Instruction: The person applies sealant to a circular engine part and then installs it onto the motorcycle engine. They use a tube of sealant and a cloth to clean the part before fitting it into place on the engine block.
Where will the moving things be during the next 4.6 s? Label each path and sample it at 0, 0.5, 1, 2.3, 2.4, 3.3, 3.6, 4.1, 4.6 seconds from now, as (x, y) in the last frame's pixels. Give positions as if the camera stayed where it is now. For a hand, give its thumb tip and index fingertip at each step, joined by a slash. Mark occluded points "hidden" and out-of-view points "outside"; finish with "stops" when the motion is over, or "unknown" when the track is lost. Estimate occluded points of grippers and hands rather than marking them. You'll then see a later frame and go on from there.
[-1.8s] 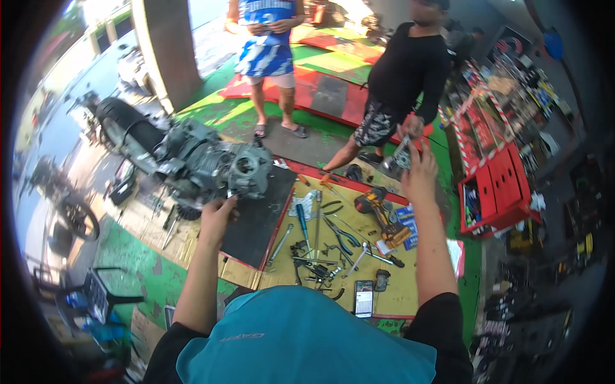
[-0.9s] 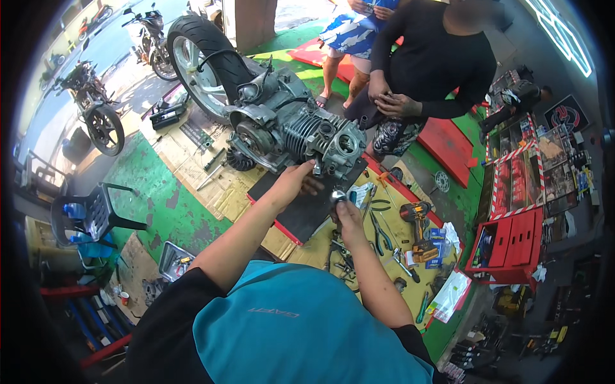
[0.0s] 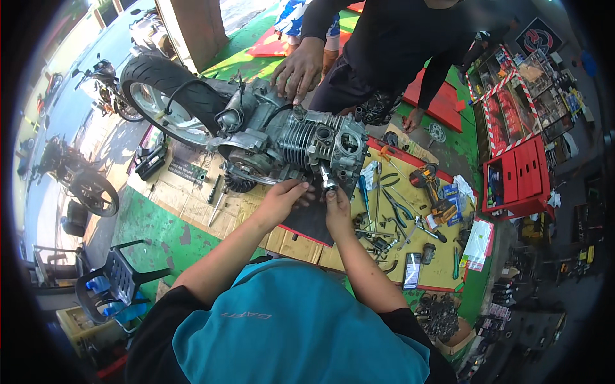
chrome ratchet wrench: (329, 183) (325, 186) (326, 189) (311, 197) (329, 191) (335, 193) (324, 195) (309, 200) (330, 192)
left hand: (305, 184)/(311, 190) (248, 148)/(249, 131) (255, 137)/(258, 123) (276, 142)/(271, 133) stops
right hand: (327, 191)/(322, 188) (311, 196)/(321, 191) (319, 197)/(332, 189) (319, 187)/(325, 181) (320, 191)/(330, 184) (327, 190)/(340, 185) (315, 189)/(328, 190) (311, 186)/(309, 187) (318, 186)/(324, 190)

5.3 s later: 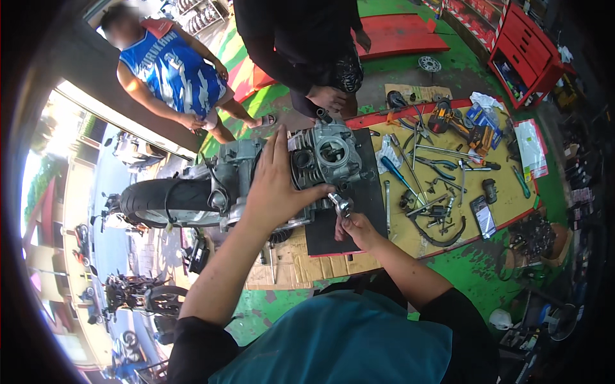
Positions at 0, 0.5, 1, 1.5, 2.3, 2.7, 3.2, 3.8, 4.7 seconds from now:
chrome ratchet wrench: (343, 208) (322, 218) (318, 218) (327, 215) (322, 214) (327, 215) (325, 215) (331, 211) (323, 212)
right hand: (343, 220)/(340, 230) (334, 226)/(331, 241) (330, 227)/(317, 249) (334, 223)/(336, 235) (330, 226)/(320, 246) (333, 220)/(332, 238) (333, 226)/(326, 243) (338, 216)/(343, 229) (331, 223)/(318, 244)

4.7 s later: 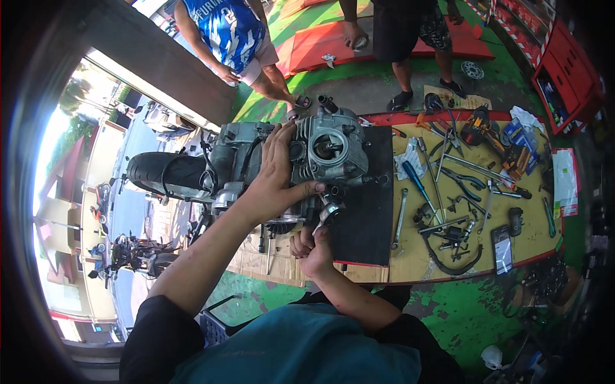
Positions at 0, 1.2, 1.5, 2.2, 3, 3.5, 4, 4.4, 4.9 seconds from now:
chrome ratchet wrench: (328, 213) (331, 216) (332, 218) (377, 254) (459, 201) stops
left hand: (322, 190)/(293, 124) (325, 191)/(294, 124) (325, 194)/(292, 127) (324, 186)/(290, 124) (273, 208)/(248, 188) (345, 286)/(332, 273) (347, 322)/(339, 316) (350, 335)/(339, 328) (365, 306)/(352, 294)
right hand: (326, 229)/(311, 249) (327, 234)/(322, 245) (332, 233)/(314, 251) (374, 267)/(370, 276) (462, 207)/(465, 205) (474, 198)/(475, 195) (497, 137)/(492, 122) (500, 143)/(488, 127) (518, 117)/(510, 108)

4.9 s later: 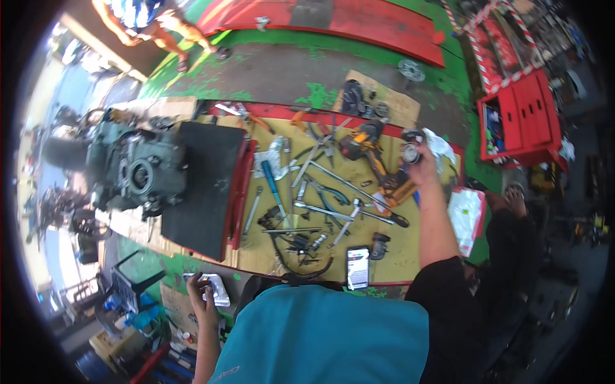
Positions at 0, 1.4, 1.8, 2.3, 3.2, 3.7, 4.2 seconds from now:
round metal engine cap: (410, 154) (271, 258) (220, 268) (183, 269) (172, 266) (162, 255) (159, 244)
second round metal engine cap: (414, 139) (281, 196) stops
small sealant tube: (277, 146) (277, 146) (277, 146) (280, 140) (215, 226) stops
left hand: (209, 287)/(200, 275) (274, 275)/(268, 236) (223, 283)/(219, 251) (188, 281)/(180, 252) (178, 278)/(165, 253) (166, 267)/(156, 241) (161, 257)/(156, 229)
right hand: (417, 146)/(415, 133) (276, 252)/(255, 225) (291, 158)/(299, 155) (272, 149)/(288, 152) (219, 231)/(222, 222) (217, 229)/(218, 221) (223, 227)/(222, 218)

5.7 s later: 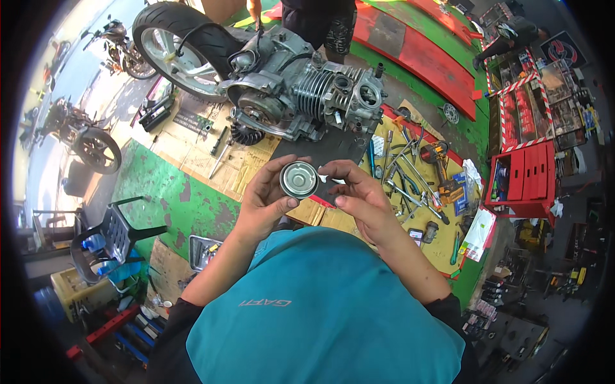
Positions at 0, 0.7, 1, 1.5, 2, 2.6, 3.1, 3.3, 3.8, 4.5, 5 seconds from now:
round metal engine cap: (299, 180) (307, 178) (308, 173) (305, 168) (330, 195) (328, 195) (322, 187) (319, 182) (316, 175) (312, 182) (318, 186)
small sealant tube: (332, 179) (342, 182) (340, 180) (354, 181) (362, 181) (364, 187) (360, 181) (361, 186) (346, 173) (349, 177) (352, 182)
left hand: (297, 201)/(293, 155) (309, 200)/(296, 157) (310, 193)/(296, 152) (309, 189)/(293, 146) (320, 217)/(322, 164) (316, 219)/(322, 169) (312, 211)/(314, 160) (310, 207)/(309, 154) (324, 199)/(313, 153) (317, 180)/(312, 168) (322, 185)/(320, 174)
right hand: (339, 202)/(323, 171) (335, 210)/(329, 175) (334, 211)/(335, 178) (350, 212)/(345, 175) (367, 198)/(349, 169) (364, 211)/(351, 184) (357, 221)/(355, 190) (353, 229)/(348, 197) (339, 203)/(353, 158) (347, 207)/(344, 177) (344, 209)/(340, 178)

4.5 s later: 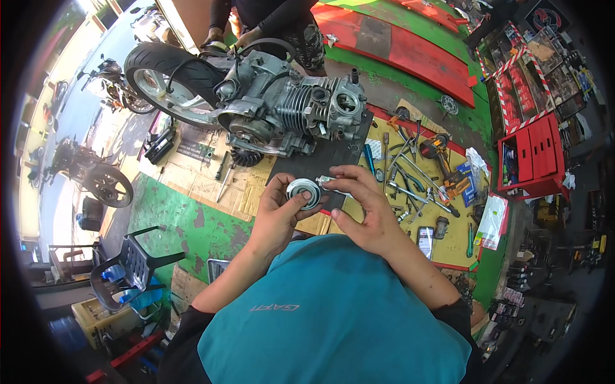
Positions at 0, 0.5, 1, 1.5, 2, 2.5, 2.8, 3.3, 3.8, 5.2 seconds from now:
round metal engine cap: (303, 194) (308, 197) (303, 189) (303, 188) (306, 194) (301, 187) (306, 194) (305, 197) (297, 187) (299, 212)
left hand: (307, 191)/(302, 181) (311, 196)/(309, 186) (304, 187)/(303, 175) (302, 182)/(300, 173) (307, 187)/(304, 178) (300, 182)/(296, 169) (305, 187)/(306, 176) (305, 190)/(307, 180) (296, 179)/(294, 172) (306, 213)/(311, 197)
right hand: (337, 213)/(330, 184) (335, 216)/(325, 187) (333, 222)/(322, 193) (344, 219)/(328, 179) (334, 219)/(322, 183) (335, 236)/(324, 196) (366, 213)/(323, 178) (335, 232)/(320, 186) (330, 246)/(314, 213) (343, 248)/(320, 226)

